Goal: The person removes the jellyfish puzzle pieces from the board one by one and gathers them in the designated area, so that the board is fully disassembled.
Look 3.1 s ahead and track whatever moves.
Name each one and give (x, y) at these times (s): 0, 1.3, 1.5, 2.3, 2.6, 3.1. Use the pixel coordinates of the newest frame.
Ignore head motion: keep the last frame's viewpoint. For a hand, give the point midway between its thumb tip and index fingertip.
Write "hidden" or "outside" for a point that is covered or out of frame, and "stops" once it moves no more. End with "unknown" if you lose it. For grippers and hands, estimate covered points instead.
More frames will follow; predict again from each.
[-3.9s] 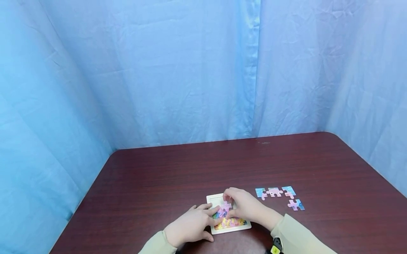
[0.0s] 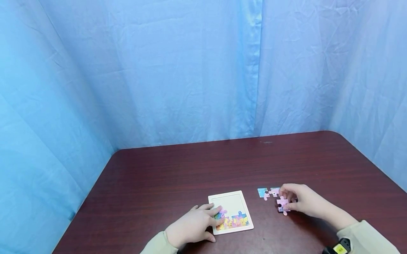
right hand: (284, 202) (282, 201) (282, 201) (279, 200) (270, 201) (250, 204)

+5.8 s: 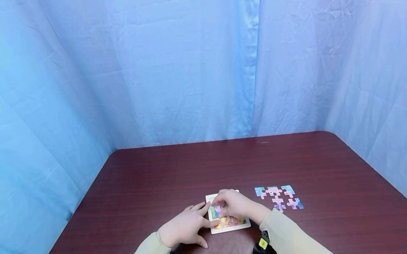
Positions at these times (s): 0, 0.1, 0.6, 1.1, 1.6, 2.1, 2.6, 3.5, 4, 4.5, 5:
green and pink puzzle piece: (216, 212) (216, 212) (216, 211) (216, 212) (216, 211) (216, 211) (223, 201) (242, 199) (253, 197) (263, 201) (265, 204)
right hand: (219, 210) (219, 210) (218, 210) (218, 210) (217, 206) (218, 206) (224, 197) (242, 196) (252, 194) (262, 199) (262, 202)

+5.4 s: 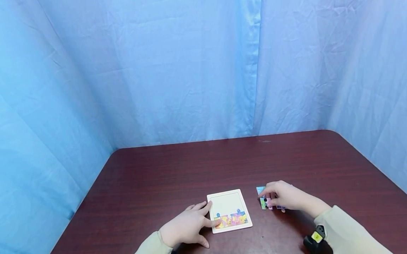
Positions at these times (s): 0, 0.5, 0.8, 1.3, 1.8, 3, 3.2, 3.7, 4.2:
left hand: (219, 234) (218, 234) (218, 234) (218, 234) (218, 234) (219, 233) (219, 232) (225, 231) (232, 232)
right hand: (264, 200) (265, 200) (264, 200) (265, 201) (263, 199) (242, 213) stops

